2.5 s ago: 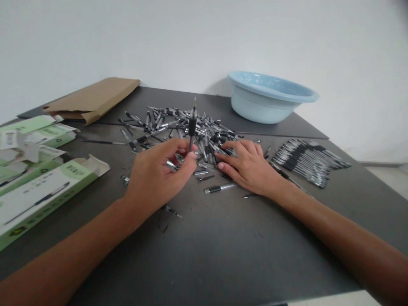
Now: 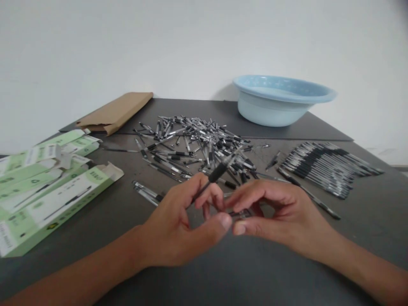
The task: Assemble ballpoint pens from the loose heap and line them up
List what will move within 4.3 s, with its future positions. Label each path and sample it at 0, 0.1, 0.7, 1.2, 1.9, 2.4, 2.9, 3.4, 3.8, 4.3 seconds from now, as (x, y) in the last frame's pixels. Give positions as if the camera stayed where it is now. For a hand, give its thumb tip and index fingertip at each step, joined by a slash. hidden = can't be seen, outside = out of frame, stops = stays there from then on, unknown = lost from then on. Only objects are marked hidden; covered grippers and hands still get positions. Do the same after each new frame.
clear pen with black grip: (205, 186) (210, 190) (218, 195) (211, 191) (211, 181) (208, 179) (223, 204) (238, 227) (233, 228) (234, 233)
clear pen cap with black clip: (238, 215) (243, 218) (244, 232) (232, 224) (224, 208) (218, 204) (242, 237) (265, 268) (267, 274) (267, 282)
silver cone pen tip: hidden hidden hidden hidden hidden hidden hidden (274, 191) (293, 203) (302, 207)
left hand: (224, 217)/(201, 213) (230, 222)/(203, 217) (251, 266)/(202, 223) (244, 255)/(203, 220) (233, 239)/(200, 217) (233, 242)/(201, 214) unknown

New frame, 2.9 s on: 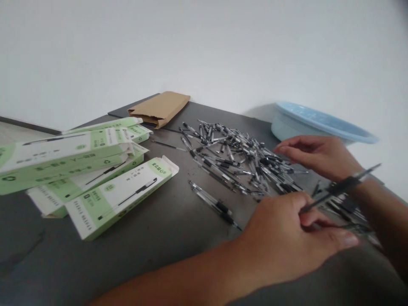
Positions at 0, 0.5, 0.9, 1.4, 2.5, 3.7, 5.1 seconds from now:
clear pen with black grip: (329, 224) (336, 250) (329, 251) (323, 256) (320, 260) (315, 242) (320, 238)
clear pen cap with black clip: (373, 263) (393, 304) outside outside outside (375, 292) (387, 290)
silver cone pen tip: hidden outside outside outside outside (380, 222) (369, 210)
right hand: (279, 149)/(277, 151) (405, 231)/outside outside outside outside outside/(388, 212) (393, 216)/(372, 207)

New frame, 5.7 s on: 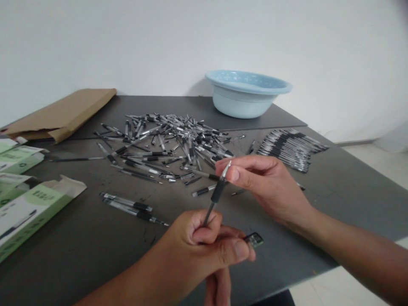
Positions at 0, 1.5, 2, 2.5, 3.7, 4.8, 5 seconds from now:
clear pen with black grip: (210, 209) (181, 181) (210, 210) (212, 212) (210, 196) (308, 168) (307, 169)
clear pen cap with black clip: (252, 241) (227, 196) (256, 157) (255, 167) (235, 162) hidden hidden
silver cone pen tip: (226, 168) (188, 137) (239, 174) (243, 175) (232, 165) hidden hidden
left hand: (261, 245)/(218, 249) (224, 206)/(185, 218) (207, 207)/(191, 263) (209, 213)/(195, 265) (213, 199)/(203, 240) (207, 207)/(217, 232) (217, 211)/(217, 234)
right hand: (224, 174)/(220, 168) (229, 201)/(223, 186) (256, 155)/(252, 142) (248, 163)/(251, 156) (224, 201)/(221, 187) (287, 164)/(286, 163) (286, 166)/(285, 166)

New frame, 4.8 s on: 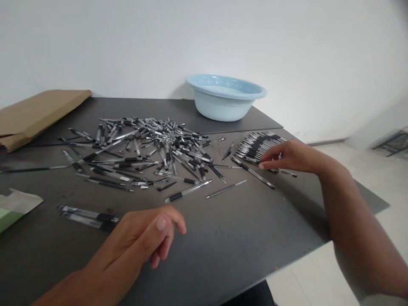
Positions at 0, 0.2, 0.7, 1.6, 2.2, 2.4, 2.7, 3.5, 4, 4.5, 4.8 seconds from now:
capped clear pen with black grip: (254, 173) (254, 173) (254, 173) (257, 175) (270, 175) (268, 173) (264, 176) stops
left hand: (168, 217)/(183, 241) (177, 221)/(182, 243) (196, 235)/(177, 260) (196, 238)/(175, 264) (196, 241)/(175, 267) (194, 239)/(176, 264) (173, 220)/(149, 250) (140, 180)/(125, 204) (142, 181)/(123, 207) (147, 178)/(133, 200) (158, 178)/(149, 194)
right hand: (259, 167)/(260, 165) (259, 169)/(260, 168) (251, 168)/(259, 167) (253, 173)/(255, 172) (264, 174)/(266, 175) (263, 172)/(265, 172) (252, 168)/(259, 167) (200, 158)/(200, 158) (198, 160)/(200, 160) (197, 160)/(200, 160) (202, 167)/(205, 168)

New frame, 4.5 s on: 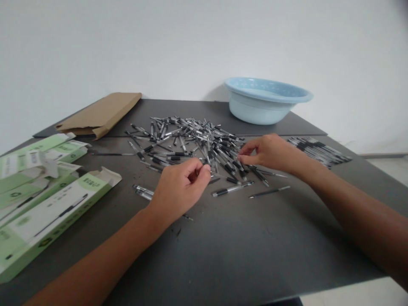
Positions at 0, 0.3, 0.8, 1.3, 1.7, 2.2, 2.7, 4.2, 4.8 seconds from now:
clear pen with black grip: (252, 170) (256, 172) (224, 180) (199, 163) (188, 157) (180, 153) (178, 146) (174, 157) (199, 193)
silver cone pen tip: hidden hidden hidden hidden hidden hidden hidden (192, 179) (248, 173)
left hand: (206, 168)/(195, 185) (214, 170)/(205, 183) (227, 174)/(228, 181) (204, 149)/(207, 155) (193, 143)/(198, 147) (185, 140)/(192, 143) (182, 141)/(190, 142) (180, 155)/(180, 169) (209, 189)/(206, 200)
right hand: (240, 158)/(241, 159) (247, 165)/(249, 167) (227, 192)/(226, 188) (256, 172)/(253, 170) (254, 173)/(249, 172) (247, 173)/(242, 168) (245, 172)/(241, 165) (195, 184)/(194, 185) (246, 184)/(247, 178)

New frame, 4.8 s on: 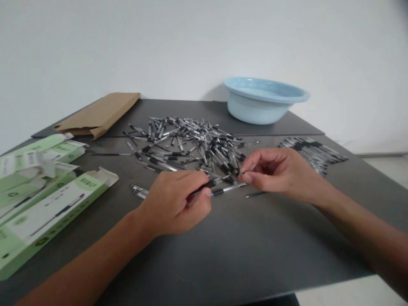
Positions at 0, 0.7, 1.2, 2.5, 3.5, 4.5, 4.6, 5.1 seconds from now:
clear pen with black grip: (193, 193) (212, 209) (212, 211) (224, 208) (239, 223) stops
silver cone pen tip: (242, 173) (256, 196) (252, 202) (253, 200) (246, 189) stops
left hand: (203, 189)/(200, 200) (216, 211)/(224, 214) (220, 214)/(227, 215) (231, 215)/(237, 204) (245, 216)/(254, 233) (251, 218)/(258, 240) stops
right hand: (239, 184)/(241, 178) (257, 203)/(258, 199) (256, 209)/(259, 207) (253, 208)/(245, 192) (257, 199)/(230, 186) (253, 199)/(229, 199) (250, 199)/(232, 204) (250, 200)/(237, 195)

